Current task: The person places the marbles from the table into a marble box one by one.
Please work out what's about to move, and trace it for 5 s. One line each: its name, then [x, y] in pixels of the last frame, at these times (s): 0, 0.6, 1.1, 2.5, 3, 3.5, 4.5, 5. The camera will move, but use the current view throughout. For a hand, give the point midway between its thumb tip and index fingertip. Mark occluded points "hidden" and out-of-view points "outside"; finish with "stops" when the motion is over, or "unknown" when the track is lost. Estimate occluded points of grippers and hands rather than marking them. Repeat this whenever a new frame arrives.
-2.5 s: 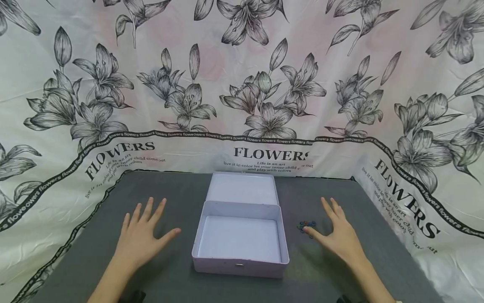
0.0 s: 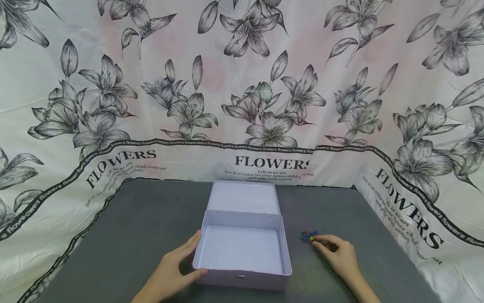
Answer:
blue glass marble: [313, 242] [300, 223] [280, 212] [238, 215] [233, 230] [231, 244] [223, 264] [223, 264]
right hand: [316, 240] [303, 223] [284, 212] [242, 215] [240, 229] [241, 239] [240, 224] [261, 213]

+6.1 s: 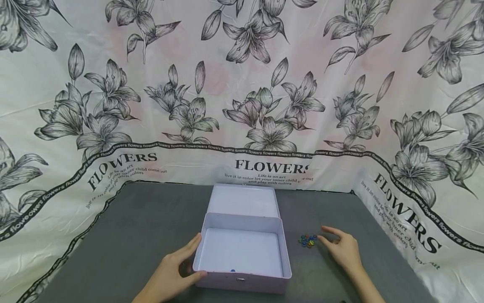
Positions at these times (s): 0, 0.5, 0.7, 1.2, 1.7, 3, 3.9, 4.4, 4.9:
blue glass marble: [315, 237] [315, 237] [315, 237] [315, 237] [313, 236] [280, 216] [250, 205] [239, 207] [234, 214]
right hand: [321, 231] [322, 237] [321, 238] [318, 236] [316, 235] [285, 216] [256, 204] [245, 206] [240, 212]

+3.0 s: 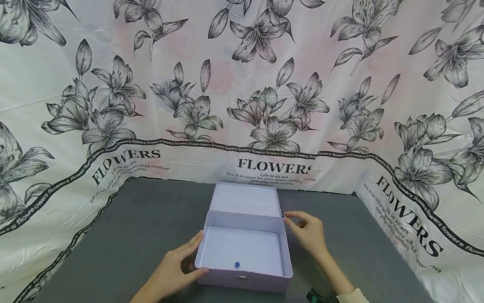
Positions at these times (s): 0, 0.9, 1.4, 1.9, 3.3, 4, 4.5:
blue glass marble: [284, 215] [255, 204] [244, 205] [240, 211] [232, 244] [239, 261] [239, 261]
right hand: [288, 216] [259, 203] [248, 204] [243, 211] [236, 239] [240, 231] [248, 218]

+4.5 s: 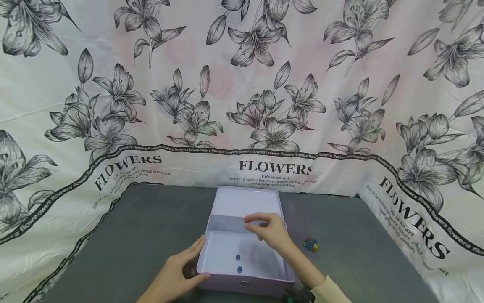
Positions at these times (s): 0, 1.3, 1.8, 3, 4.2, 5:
yellow-green glass marble: [315, 247] [315, 247] [315, 247] [316, 245] [306, 225] [256, 210]
right hand: [249, 222] [314, 224] [318, 235] [319, 241] [309, 225] [261, 210]

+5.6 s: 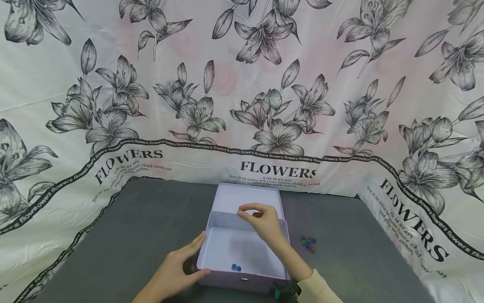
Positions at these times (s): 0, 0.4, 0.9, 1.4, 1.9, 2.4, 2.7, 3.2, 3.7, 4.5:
yellow-green glass marble: [240, 210] [234, 218] [230, 236] [231, 244] [246, 264] stops
right hand: [242, 210] [237, 219] [231, 235] [232, 242] [237, 228] [262, 214] [289, 215] [316, 228] [317, 240] [314, 248]

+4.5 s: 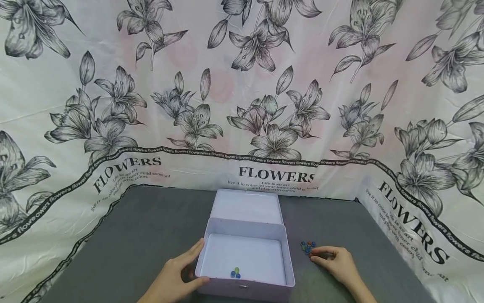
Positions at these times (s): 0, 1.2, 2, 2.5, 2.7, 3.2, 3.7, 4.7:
red-orange glass marble: [311, 254] [302, 227] [253, 211] [236, 219] [232, 226] [230, 243] [225, 270] [225, 270]
right hand: [313, 253] [305, 226] [260, 210] [244, 219] [240, 226] [238, 242] [241, 239] [266, 226]

